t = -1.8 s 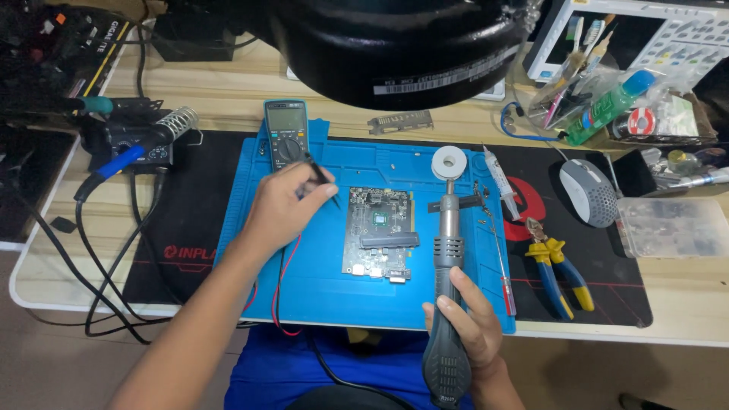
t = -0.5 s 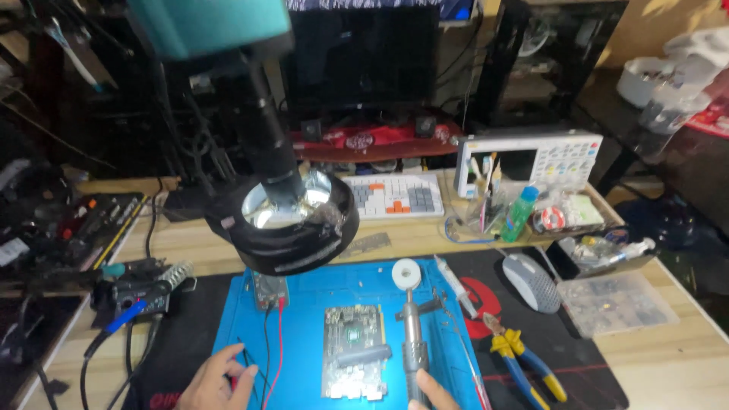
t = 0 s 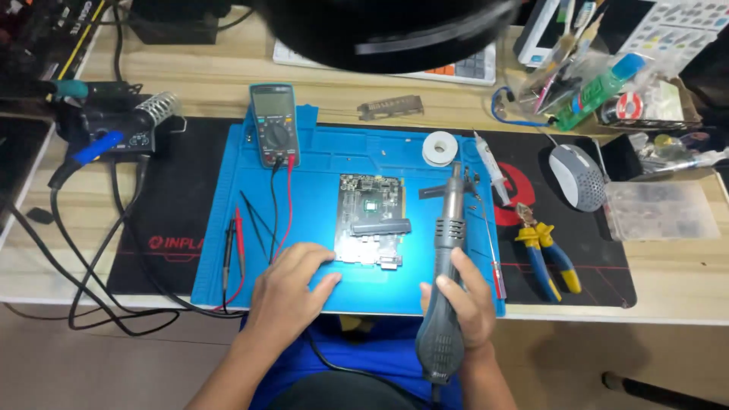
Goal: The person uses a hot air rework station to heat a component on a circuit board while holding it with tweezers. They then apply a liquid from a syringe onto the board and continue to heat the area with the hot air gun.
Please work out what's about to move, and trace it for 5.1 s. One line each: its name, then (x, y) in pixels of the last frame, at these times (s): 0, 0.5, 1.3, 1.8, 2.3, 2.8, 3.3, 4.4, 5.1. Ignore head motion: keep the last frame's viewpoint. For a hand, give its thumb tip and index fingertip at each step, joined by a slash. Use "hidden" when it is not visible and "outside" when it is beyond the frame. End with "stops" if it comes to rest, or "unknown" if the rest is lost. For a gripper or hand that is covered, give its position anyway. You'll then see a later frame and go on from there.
left hand: (334, 277)/(333, 258) (343, 265)/(338, 248) (345, 264)/(344, 256) (349, 261)/(346, 252) (349, 263)/(347, 253) (355, 264)/(352, 254) (353, 265)/(348, 253) (361, 263)/(359, 256) (358, 265)/(358, 260)

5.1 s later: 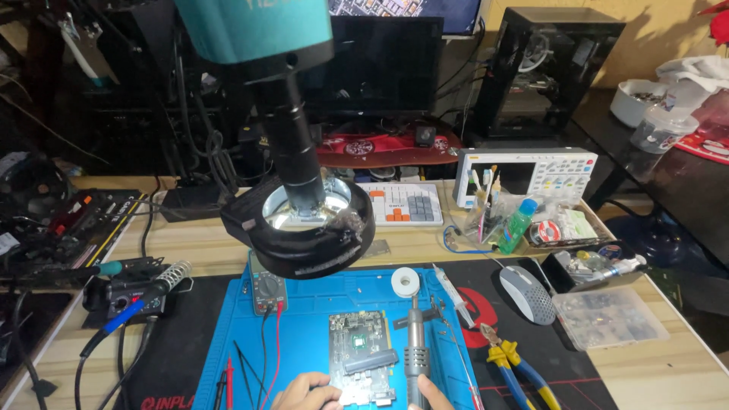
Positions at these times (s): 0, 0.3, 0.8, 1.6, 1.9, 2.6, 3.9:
hot air gun: hidden (415, 380) outside outside (277, 400) (287, 398) (284, 400)
flux syringe: (452, 294) (452, 294) (452, 294) (451, 285) (459, 278) outside outside
left hand: (340, 404)/(340, 399) (339, 398)/(339, 392) outside outside outside outside/(288, 399) outside

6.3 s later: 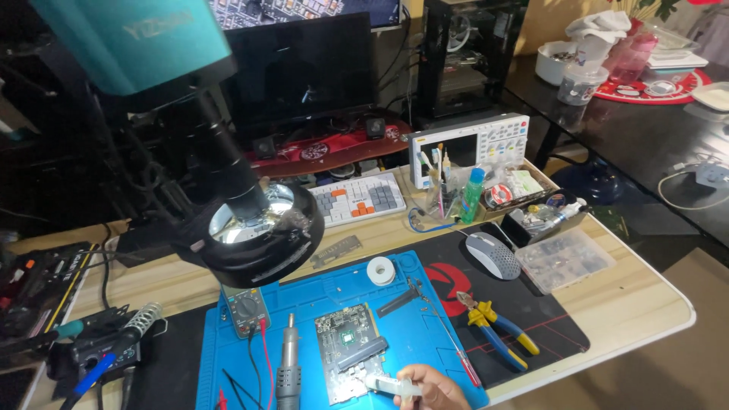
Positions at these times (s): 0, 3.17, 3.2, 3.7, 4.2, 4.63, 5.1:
hot air gun: hidden hidden hidden hidden (285, 408) outside outside
flux syringe: (393, 386) (386, 376) (386, 376) (386, 378) (408, 361) (427, 313) (411, 281)
right hand: (428, 377)/(399, 376) (425, 357)/(400, 361) (424, 357)/(400, 361) (424, 358)/(400, 363) (457, 379)/(428, 372) (440, 341)/(447, 337) (415, 297)/(420, 282)

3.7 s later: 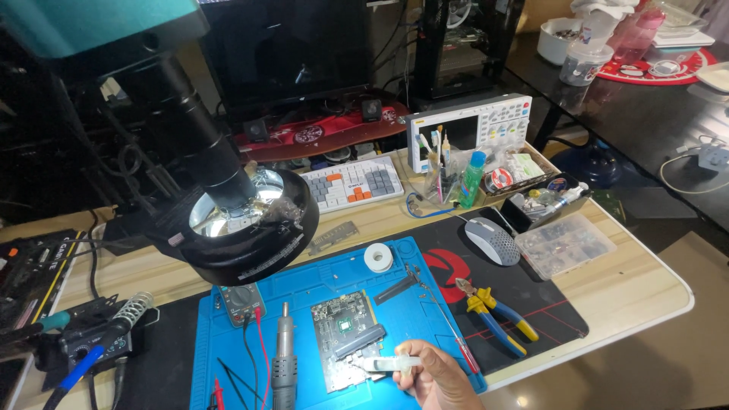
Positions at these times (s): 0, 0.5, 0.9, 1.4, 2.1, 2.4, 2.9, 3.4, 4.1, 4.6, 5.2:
hot air gun: hidden (284, 394) (286, 405) outside (405, 403) (451, 378) (491, 355) (476, 368) (446, 393) (420, 365) (408, 360)
black tweezers: (233, 379) (233, 379) (233, 379) (233, 379) (233, 379) (233, 379) (233, 379) (233, 379) (225, 377) (299, 378) (295, 385)
flux syringe: (385, 364) (410, 351) (428, 299) (412, 267) stops
right hand: (423, 344)/(399, 349) (459, 368)/(429, 359) (440, 327)/(447, 324) (415, 283)/(419, 268) outside outside/(482, 406) outside/(523, 375) unknown

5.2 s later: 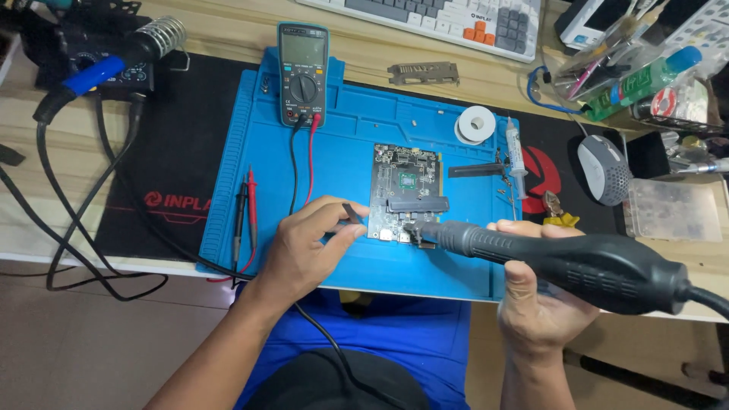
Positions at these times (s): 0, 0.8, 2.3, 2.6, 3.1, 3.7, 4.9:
black tweezers: (351, 215) (348, 209) (353, 218) (353, 220) (357, 221) (353, 218) (387, 157)
left hand: (360, 229)/(366, 217) (355, 219)/(358, 212) (361, 229)/(365, 214) (361, 230)/(366, 216) (367, 232)/(369, 218) (357, 228)/(369, 214) (344, 147)/(358, 159)
right hand: (511, 262)/(543, 228) (517, 260)/(540, 224) (520, 248)/(521, 226) (522, 250)/(524, 226) (525, 258)/(550, 225) (516, 258)/(539, 223) (513, 260)/(534, 224)

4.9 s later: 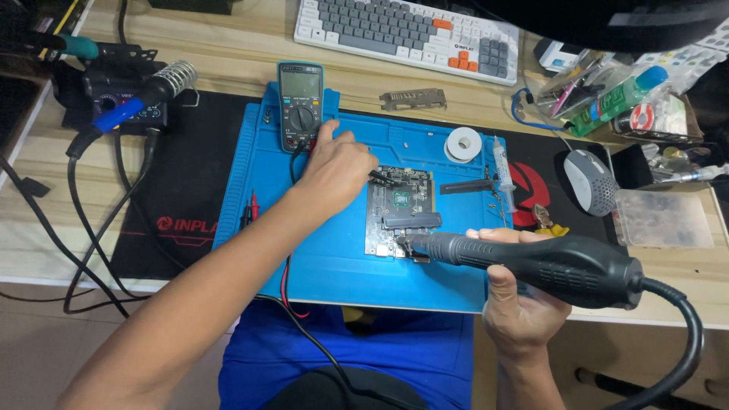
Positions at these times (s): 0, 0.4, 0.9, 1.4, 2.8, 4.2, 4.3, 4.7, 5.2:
hot air gun: (518, 261) (518, 261) (516, 260) (522, 263) (508, 257) (536, 259) (538, 261) (528, 261) (520, 262)
black tweezers: (382, 179) (385, 184) (382, 180) (378, 178) (374, 176) (345, 189) (335, 200) (322, 226) (317, 218)
left hand: (341, 171)/(355, 182) (346, 169)/(356, 185) (344, 165)/(359, 176) (347, 170)/(354, 178) (367, 179)/(377, 167) (342, 199)/(364, 193) (341, 210)/(357, 198) (333, 234)/(336, 243) (327, 242)/(320, 234)
right hand: (494, 269)/(514, 235) (491, 269)/(514, 237) (492, 266)/(508, 235) (507, 262)/(493, 241) (504, 260)/(494, 238) (516, 264)/(503, 240) (517, 266)/(508, 239) (507, 268)/(517, 238) (499, 268)/(518, 236)

